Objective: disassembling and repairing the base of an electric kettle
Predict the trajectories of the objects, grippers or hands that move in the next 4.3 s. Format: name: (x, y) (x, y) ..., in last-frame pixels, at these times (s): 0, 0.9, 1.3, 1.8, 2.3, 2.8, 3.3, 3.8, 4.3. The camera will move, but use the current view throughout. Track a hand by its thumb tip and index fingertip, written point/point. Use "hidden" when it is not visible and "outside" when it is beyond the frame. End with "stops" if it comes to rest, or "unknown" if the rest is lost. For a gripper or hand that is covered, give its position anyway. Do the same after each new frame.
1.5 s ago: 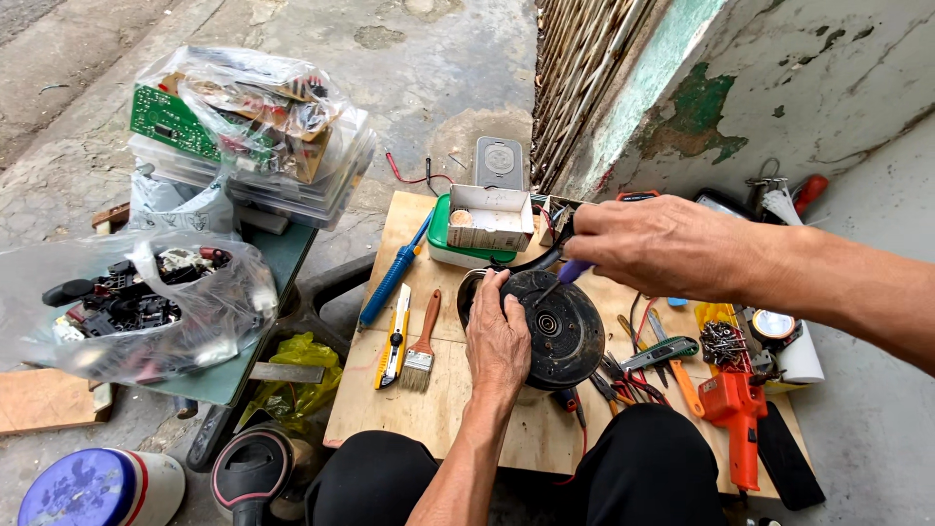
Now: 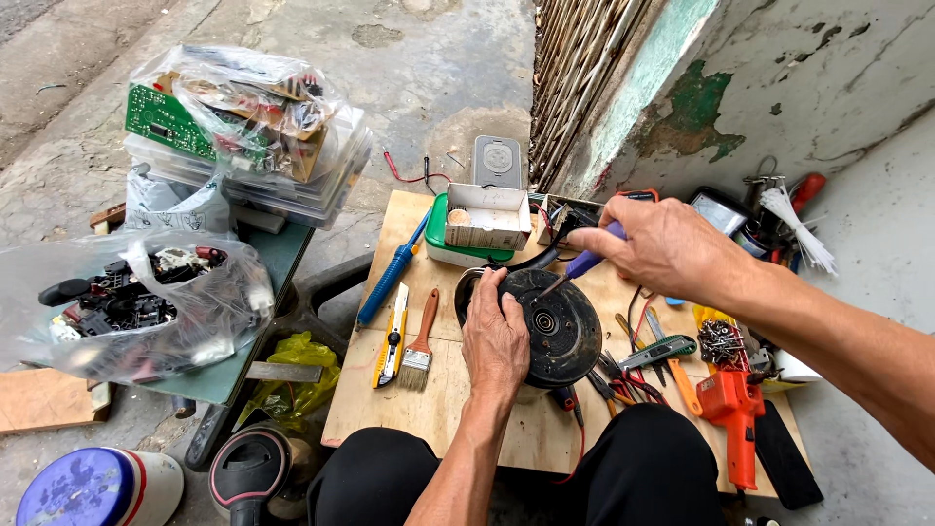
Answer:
purple-handled screwdriver: (576, 269) (574, 272) (570, 275) (567, 278) (582, 277) (617, 337) (604, 339) (597, 334) (611, 315)
left hand: (507, 299)/(505, 271) (508, 298)/(506, 270) (507, 298)/(505, 269) (509, 298)/(505, 269) (556, 357)/(514, 299) (546, 364)/(507, 308) (542, 362)/(507, 307) (545, 363)/(508, 307) (576, 367)/(549, 317)
right hand: (569, 239)/(604, 247) (571, 242)/(599, 241) (573, 263)/(594, 244) (570, 275)/(586, 251) (570, 278)/(584, 258) (628, 316)/(646, 309) (616, 319)/(632, 313) (591, 319)/(618, 307) (598, 329)/(604, 287)

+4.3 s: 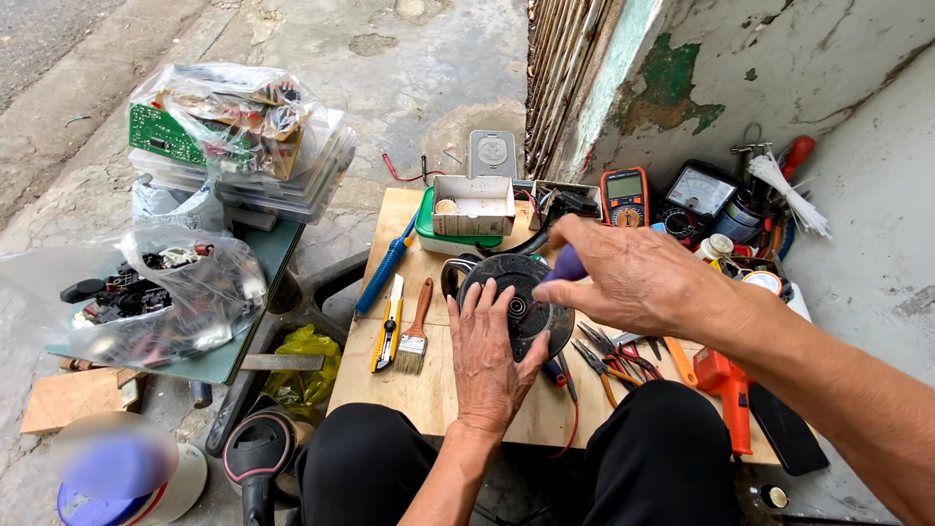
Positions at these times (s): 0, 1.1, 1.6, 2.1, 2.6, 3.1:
purple-handled screwdriver: (558, 276) (545, 281) (544, 281) (543, 280) (543, 280) (535, 279)
electric kettle with black round base: (516, 308) (515, 291) stops
left hand: (543, 333)/(512, 287) (534, 313)/(474, 254) (523, 309)/(468, 262) stops
right hand: (544, 289)/(554, 251) (544, 277)/(529, 269) (558, 286)/(555, 287) (544, 280)/(551, 282) (542, 298)/(567, 287) (531, 276)/(561, 282)

